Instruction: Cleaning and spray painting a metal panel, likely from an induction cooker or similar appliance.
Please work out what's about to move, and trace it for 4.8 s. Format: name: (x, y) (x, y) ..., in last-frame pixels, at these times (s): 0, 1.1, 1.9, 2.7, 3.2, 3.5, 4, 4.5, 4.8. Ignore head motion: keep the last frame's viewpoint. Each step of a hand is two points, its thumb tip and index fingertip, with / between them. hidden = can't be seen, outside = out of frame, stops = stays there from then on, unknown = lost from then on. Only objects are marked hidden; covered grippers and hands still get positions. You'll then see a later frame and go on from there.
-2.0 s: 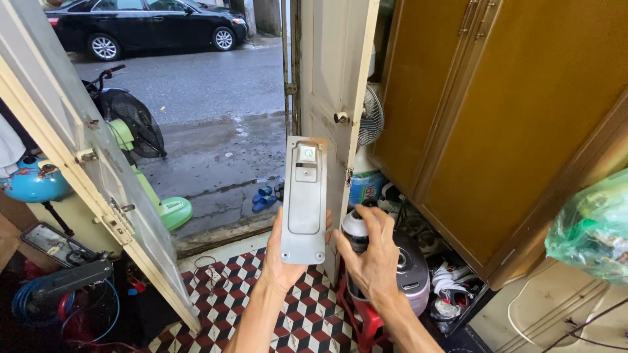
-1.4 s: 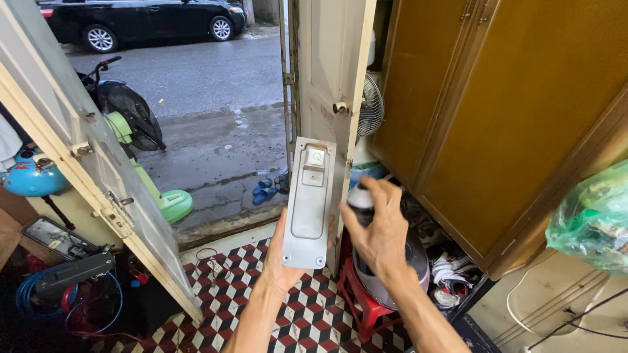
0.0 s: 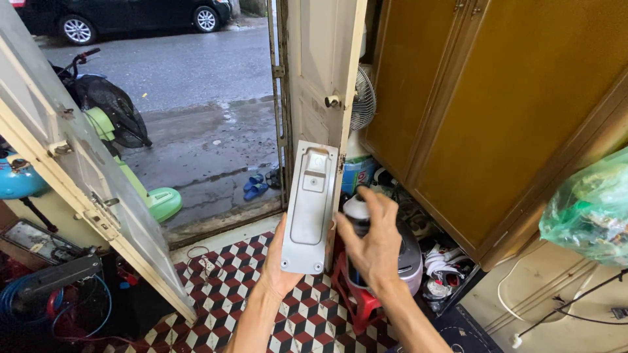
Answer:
gray rectangular metal panel: (310, 207) (315, 215) (260, 167) (228, 144) (229, 151) (227, 150) (229, 153) (220, 159) (218, 160)
black spray paint can: (357, 233) (378, 223) (306, 174) (239, 155) (251, 145) (248, 133) (245, 151) (257, 145) (275, 155)
left hand: (286, 214)/(316, 209) (291, 221)/(323, 219) (238, 173)/(267, 174) (210, 148)/(235, 152) (211, 155)/(235, 158) (209, 158)/(231, 168) (213, 164)/(229, 175) (197, 161)/(223, 166) (197, 159)/(225, 164)
right hand: (338, 218)/(362, 189) (360, 202)/(388, 178) (295, 149)/(318, 131) (224, 154)/(238, 130) (237, 132)/(253, 111) (232, 118)/(247, 95) (226, 139)/(239, 116) (240, 128)/(253, 108) (262, 136)/(275, 119)

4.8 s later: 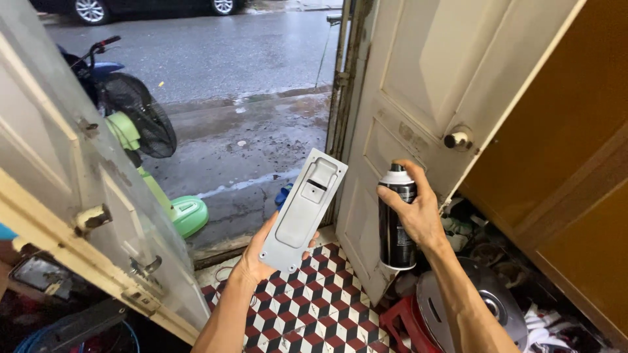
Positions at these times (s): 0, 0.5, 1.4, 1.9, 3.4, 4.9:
gray rectangular metal panel: (303, 211) (336, 225) (344, 216) (354, 219) (348, 227) (346, 231)
black spray paint can: (396, 220) (470, 254) (456, 249) (404, 273) (415, 283) (419, 329)
left hand: (277, 211)/(310, 216) (308, 216)/(336, 231) (321, 212)/(350, 224) (330, 222)/(361, 223) (327, 232)/(357, 230) (320, 242)/(348, 240)
right hand: (380, 191)/(394, 165) (436, 238)/(445, 203) (432, 228)/(462, 198) (382, 258)/(411, 231) (396, 256)/(428, 235) (402, 301)/(433, 276)

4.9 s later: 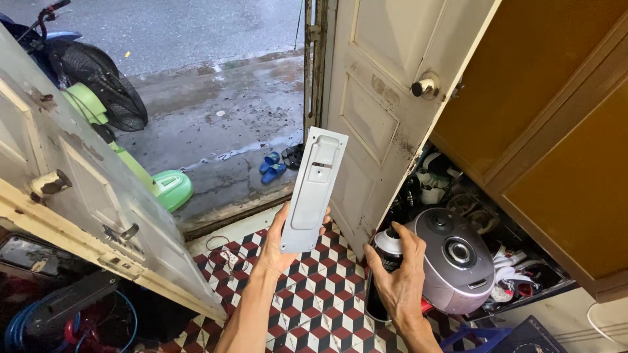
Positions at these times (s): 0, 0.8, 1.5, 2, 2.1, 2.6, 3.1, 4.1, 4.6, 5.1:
gray rectangular metal panel: (314, 190) (307, 181) (306, 190) (314, 183) (317, 183) (297, 168) (272, 151) (385, 269) outside outside
black spray paint can: (384, 275) (327, 237) (375, 230) (382, 288) (378, 288) (328, 241) (295, 209) outside outside outside
left hand: (287, 202)/(317, 199) (286, 191)/(313, 193) (279, 198)/(315, 195) (286, 197)/(322, 192) (289, 196)/(324, 190) (278, 178)/(307, 171) (256, 156)/(286, 155) (370, 255)/(391, 269) outside outside
right hand: (368, 251)/(397, 225) (305, 236)/(319, 204) (355, 212)/(383, 183) (362, 274)/(389, 245) (356, 276)/(386, 246) (308, 234)/(334, 208) (280, 187)/(304, 170) outside outside outside

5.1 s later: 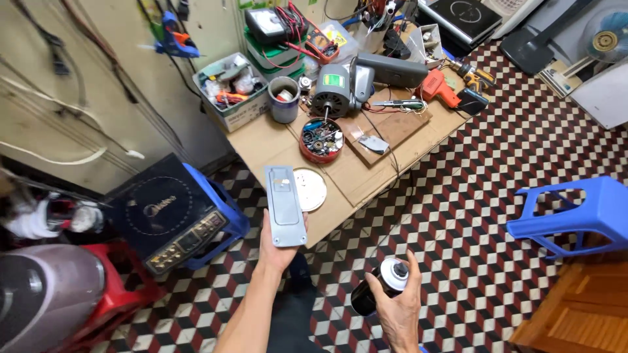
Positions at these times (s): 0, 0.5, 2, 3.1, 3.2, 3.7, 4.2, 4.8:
gray rectangular metal panel: (285, 206) (301, 196) stops
black spray paint can: (381, 285) (423, 237) (414, 108) (404, 103) stops
left hand: (266, 209)/(290, 202) (286, 203)/(304, 195) (339, 166)/(349, 165) (391, 168)/(370, 153) (392, 169)/(373, 153) (387, 163)/(368, 145) (397, 128)/(379, 126) (412, 88)/(416, 96)
right hand: (369, 278)/(411, 254) (411, 229)/(450, 207) (405, 116)/(414, 82) (436, 129)/(425, 104) (438, 129)/(426, 106) (450, 120)/(437, 98) (452, 109)/(440, 93) (458, 89)/(450, 86)

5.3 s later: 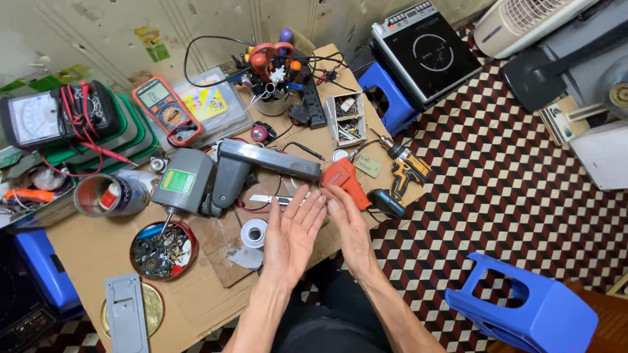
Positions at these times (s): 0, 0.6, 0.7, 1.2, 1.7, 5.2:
small pale green circuit module: (368, 166) (368, 166) (368, 166) (360, 163) (409, 172) (424, 199)
left hand: (274, 199)/(308, 188) (320, 193)/(335, 184) (330, 192)/(339, 182) (313, 194)/(308, 186) (334, 194)/(335, 188) unknown
right hand: (335, 203)/(329, 186) (354, 178)/(347, 186) (367, 167)/(356, 178) (357, 176)/(366, 152) (408, 166)/(405, 161) (429, 189)/(421, 192)

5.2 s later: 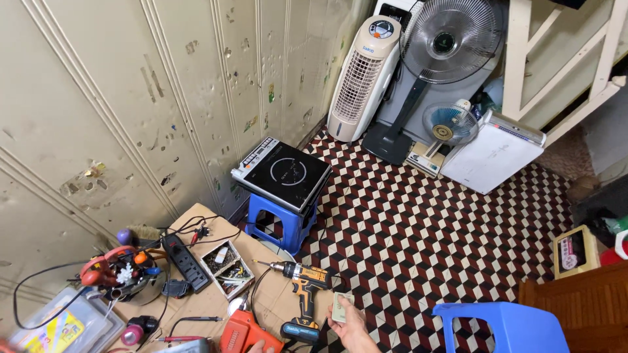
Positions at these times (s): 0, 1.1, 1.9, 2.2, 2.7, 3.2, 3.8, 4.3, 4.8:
small pale green circuit module: (341, 307) outside outside (260, 330) (293, 221) (295, 188) (253, 202) hidden hidden
right hand: (340, 294)/(337, 299) outside outside (263, 332)/(269, 320) (291, 230)/(305, 213) (295, 196)/(303, 181) (232, 263)/(224, 245) outside outside

